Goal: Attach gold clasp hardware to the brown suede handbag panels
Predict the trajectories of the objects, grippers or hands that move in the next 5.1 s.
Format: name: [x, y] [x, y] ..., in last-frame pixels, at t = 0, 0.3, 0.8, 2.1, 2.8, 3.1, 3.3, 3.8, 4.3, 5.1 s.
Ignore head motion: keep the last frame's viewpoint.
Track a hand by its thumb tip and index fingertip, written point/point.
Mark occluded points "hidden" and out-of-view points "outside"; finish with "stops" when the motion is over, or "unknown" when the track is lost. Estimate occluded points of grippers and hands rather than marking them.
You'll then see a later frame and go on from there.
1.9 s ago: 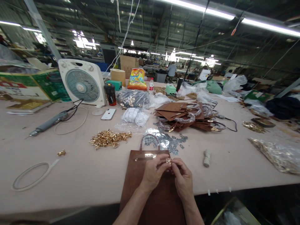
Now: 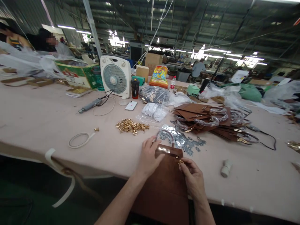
brown suede handbag panel: [162, 187] [161, 184] [157, 179] [155, 179] [155, 181] [156, 180] [157, 180] [157, 181] stops
gold clasp: [180, 162] [179, 160] [171, 161] [166, 151] [164, 151] [163, 151] [162, 151] [161, 151] stops
left hand: [163, 156]/[163, 145] [155, 146]/[153, 147] [150, 142]/[155, 139] [149, 144]/[157, 147] [149, 145]/[156, 146] [149, 145]/[155, 146] [149, 145]/[155, 147] [149, 145]/[156, 146] [149, 145]/[153, 147] [149, 146]/[152, 147]
right hand: [181, 164]/[181, 160] [179, 164]/[179, 159] [170, 163]/[169, 159] [167, 155]/[167, 150] [167, 155]/[165, 149] [167, 155]/[163, 150] [166, 155]/[163, 150] [164, 155]/[162, 149] [164, 156]/[161, 149] [162, 157]/[160, 152]

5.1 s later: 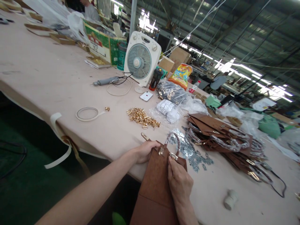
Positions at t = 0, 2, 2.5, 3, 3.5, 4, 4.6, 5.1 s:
brown suede handbag panel: [159, 189] outside outside [178, 212] [172, 197] [175, 197] [179, 195] [178, 183]
left hand: [162, 147]/[164, 149] [193, 193]/[184, 155] [180, 187]/[183, 171] [172, 173]/[170, 152] [165, 161]/[158, 138] [172, 166]/[181, 163] [181, 169]/[184, 162] [178, 167]/[182, 162]

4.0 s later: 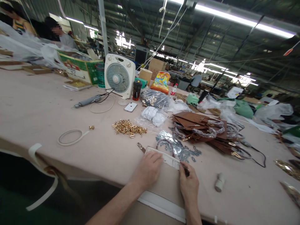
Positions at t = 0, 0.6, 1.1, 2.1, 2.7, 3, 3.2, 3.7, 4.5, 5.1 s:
brown suede handbag panel: [162, 193] [174, 186] [173, 178] stops
left hand: [158, 166]/[166, 160] [168, 167]/[170, 160] [166, 165]/[168, 159] [168, 165]/[170, 158] [167, 168]/[170, 160] [167, 167]/[169, 159] [165, 165]/[169, 159] stops
right hand: [182, 166]/[181, 162] [186, 163]/[188, 158] [199, 158]/[196, 156] [207, 156]/[206, 152] [179, 145]/[178, 139] [172, 142]/[171, 135] [174, 145]/[171, 140] [186, 154]/[181, 151] [203, 156]/[200, 152] [187, 145]/[185, 144]

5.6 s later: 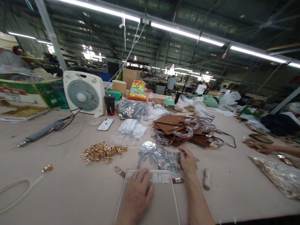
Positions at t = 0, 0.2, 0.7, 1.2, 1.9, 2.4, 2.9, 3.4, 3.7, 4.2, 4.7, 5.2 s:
silver metal backing plate: hidden hidden hidden hidden [173, 174] [167, 181] stops
left hand: [149, 184]/[153, 176] [149, 184]/[153, 175] [150, 187]/[150, 173] [152, 186]/[149, 173] [160, 191]/[164, 182] [170, 195]/[166, 182] [171, 189]/[166, 185] [172, 191]/[166, 181] [172, 191]/[165, 181] [170, 191]/[165, 181] [169, 191]/[166, 181] [169, 195]/[166, 181]
right hand: [182, 152]/[179, 149] [177, 152]/[175, 150] [174, 155]/[173, 155] [173, 155]/[172, 156] [174, 174]/[173, 174] [171, 177]/[170, 177] [170, 178]/[169, 176] [169, 182]/[166, 179] [167, 182]/[165, 179] [167, 182]/[165, 180] [180, 177]/[178, 174] [179, 161]/[176, 159]

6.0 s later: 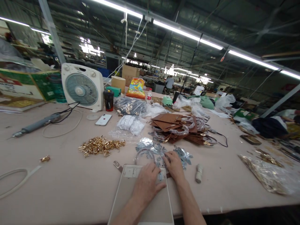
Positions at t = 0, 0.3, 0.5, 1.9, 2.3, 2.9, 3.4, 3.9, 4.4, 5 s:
silver metal backing plate: hidden hidden [165, 156] [148, 170] [148, 170] [151, 168] [145, 174] [144, 174] [143, 175] [146, 174]
left hand: [163, 187]/[161, 174] [160, 188]/[160, 170] [152, 185]/[151, 168] [144, 173]/[145, 172] [144, 171]/[144, 173] [141, 170]/[144, 170] [136, 175]/[144, 168] stops
right hand: [164, 156]/[163, 154] [164, 157]/[164, 156] [164, 158]/[164, 156] [151, 170]/[149, 169] [151, 170]/[149, 170] [152, 170]/[151, 169] [147, 175]/[144, 175] [146, 174]/[144, 174] [145, 173]/[144, 173] [180, 165]/[177, 160]

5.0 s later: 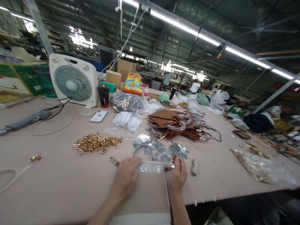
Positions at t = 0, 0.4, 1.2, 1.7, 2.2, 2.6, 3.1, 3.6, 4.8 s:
silver metal backing plate: hidden hidden hidden [171, 154] [176, 152] [175, 151] [128, 167] [123, 172] hidden
left hand: [134, 169]/[143, 162] [135, 168]/[143, 162] [134, 169]/[142, 162] [119, 162]/[123, 155] [128, 180]/[128, 167] [127, 176]/[126, 173] [131, 183]/[127, 168] [130, 182]/[127, 169] [130, 176]/[133, 165]
right hand: [177, 160]/[175, 155] [174, 151]/[172, 149] [171, 154]/[171, 155] [171, 156]/[170, 153] [176, 154]/[177, 151] [175, 154]/[176, 151] [132, 164]/[133, 162] [123, 169]/[124, 171] [192, 161]/[199, 159]

